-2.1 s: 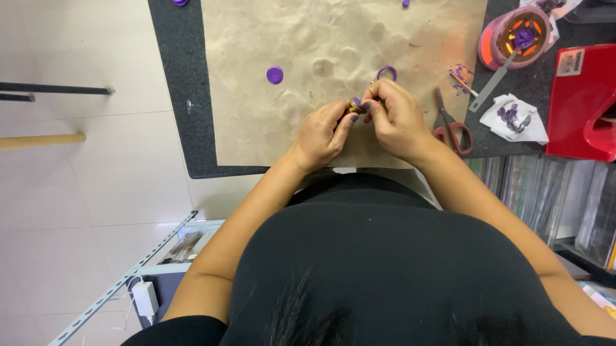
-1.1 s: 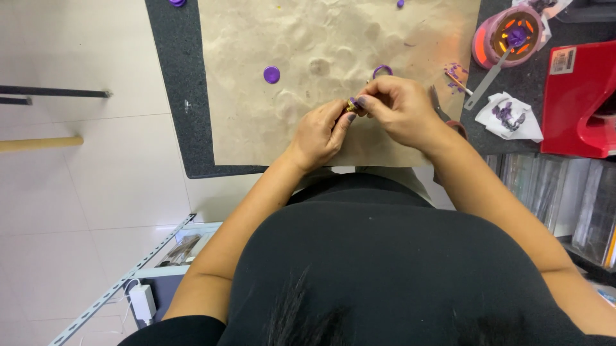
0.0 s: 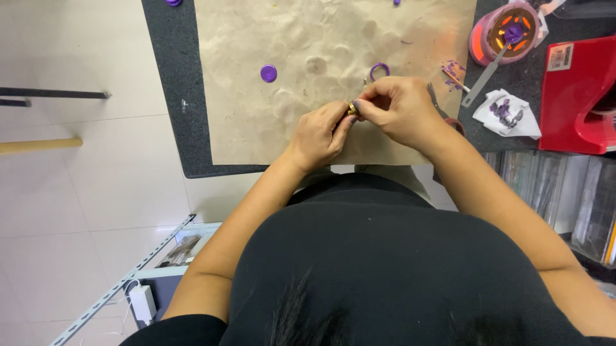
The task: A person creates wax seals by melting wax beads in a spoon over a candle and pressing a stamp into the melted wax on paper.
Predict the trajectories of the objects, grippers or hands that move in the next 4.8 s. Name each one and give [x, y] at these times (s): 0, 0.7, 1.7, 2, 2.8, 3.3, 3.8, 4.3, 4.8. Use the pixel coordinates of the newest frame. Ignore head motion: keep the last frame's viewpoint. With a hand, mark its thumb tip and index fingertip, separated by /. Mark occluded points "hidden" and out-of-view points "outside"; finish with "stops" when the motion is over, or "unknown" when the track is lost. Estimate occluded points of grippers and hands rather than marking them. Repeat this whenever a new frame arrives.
brass wax seal stamp: [351, 109] [353, 114] [360, 96] stops
left hand: [354, 117]/[350, 117] [354, 122]/[352, 118] [357, 104]/[362, 97] [362, 105]/[362, 93] stops
right hand: [356, 105]/[358, 104] [357, 111]/[359, 111] [382, 87]/[370, 76] [367, 107]/[370, 87] [369, 107]/[374, 93] [365, 107]/[372, 95] [364, 103]/[368, 85] [363, 102]/[369, 89] [365, 103]/[372, 90]

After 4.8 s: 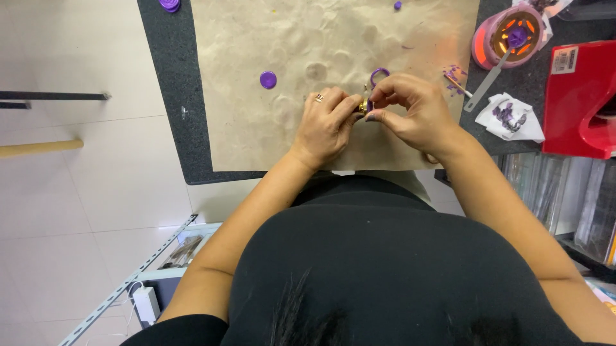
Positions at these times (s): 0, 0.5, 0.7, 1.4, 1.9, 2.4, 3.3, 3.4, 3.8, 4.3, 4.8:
left hand: [364, 114]/[362, 102] [363, 116]/[361, 104] [364, 115]/[361, 104] [365, 113]/[362, 101] [364, 115]/[362, 102] [365, 116]/[362, 103] [363, 114]/[361, 102] [364, 113]/[361, 102] [357, 108]/[360, 97] [357, 105]/[369, 103] [368, 107]/[369, 113]
right hand: [365, 111]/[371, 98] [363, 111]/[367, 100] [364, 112]/[369, 104] [365, 111]/[370, 97] [365, 112]/[372, 102] [364, 112]/[370, 103] [365, 109]/[368, 104] [365, 108]/[369, 110] [381, 93]/[382, 93] [379, 97]/[369, 89] [380, 101]/[377, 103]

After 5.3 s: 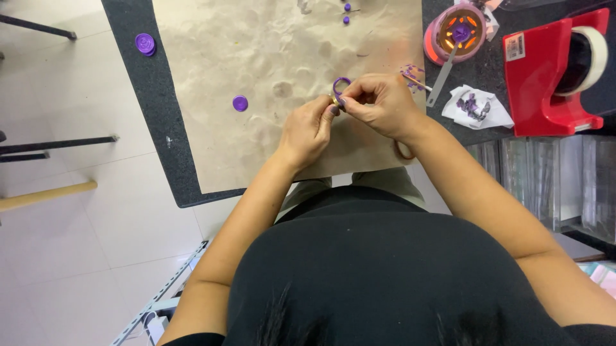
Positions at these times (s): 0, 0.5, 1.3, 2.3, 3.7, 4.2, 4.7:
right hand: [342, 102]/[342, 101] [339, 100]/[339, 97] [340, 98]/[334, 93] [335, 96]/[329, 92] [351, 82]/[337, 89] [335, 97]/[329, 99] [346, 97]/[335, 95]

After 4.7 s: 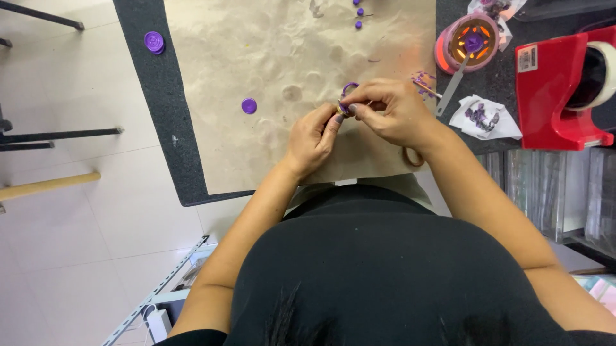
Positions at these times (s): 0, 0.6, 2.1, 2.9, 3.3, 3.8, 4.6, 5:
left hand: [341, 113]/[345, 118] [344, 119]/[345, 123] [344, 124]/[345, 122] [346, 125]/[347, 121] [341, 121]/[342, 115] [342, 107]/[340, 100] [343, 115]/[342, 107] [342, 109]/[341, 102]
right hand: [355, 103]/[343, 101] [353, 111]/[347, 108] [352, 115]/[350, 114] [349, 113]/[354, 108] [371, 90]/[357, 92] [351, 95]/[342, 89] [348, 103]/[348, 101] [351, 99]/[347, 94]

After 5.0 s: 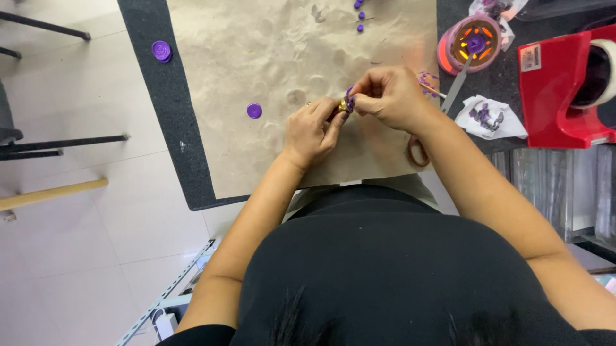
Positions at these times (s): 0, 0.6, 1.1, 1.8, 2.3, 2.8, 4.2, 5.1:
left hand: [346, 113]/[344, 105] [341, 106]/[340, 99] [347, 103]/[342, 94] [339, 101]/[340, 93] [343, 101]/[342, 91] [342, 103]/[342, 92] [336, 102]/[340, 98] [334, 102]/[341, 99]
right hand: [354, 103]/[350, 98] [354, 98]/[348, 95] [357, 99]/[363, 99] [373, 88]/[369, 95] [354, 99]/[353, 94] [351, 96]/[352, 94] [350, 94]/[349, 91] [353, 91]/[349, 94]

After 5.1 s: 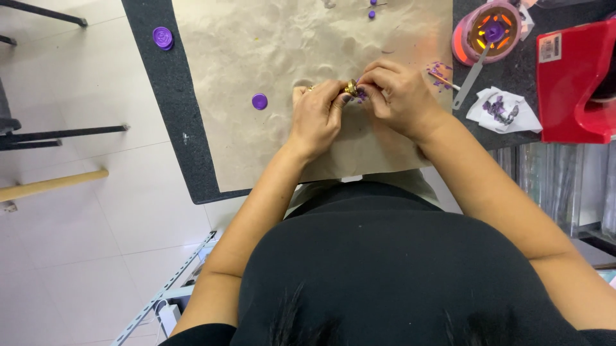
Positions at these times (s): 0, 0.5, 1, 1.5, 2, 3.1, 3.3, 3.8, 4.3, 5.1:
right hand: [365, 83]/[361, 85] [363, 82]/[361, 84] [373, 84]/[364, 82] [363, 83]/[356, 88] [361, 87]/[359, 88] [360, 88]/[360, 87] [360, 90]/[359, 87] [364, 93]/[361, 96] [434, 85]/[432, 92] [434, 69]/[445, 74]

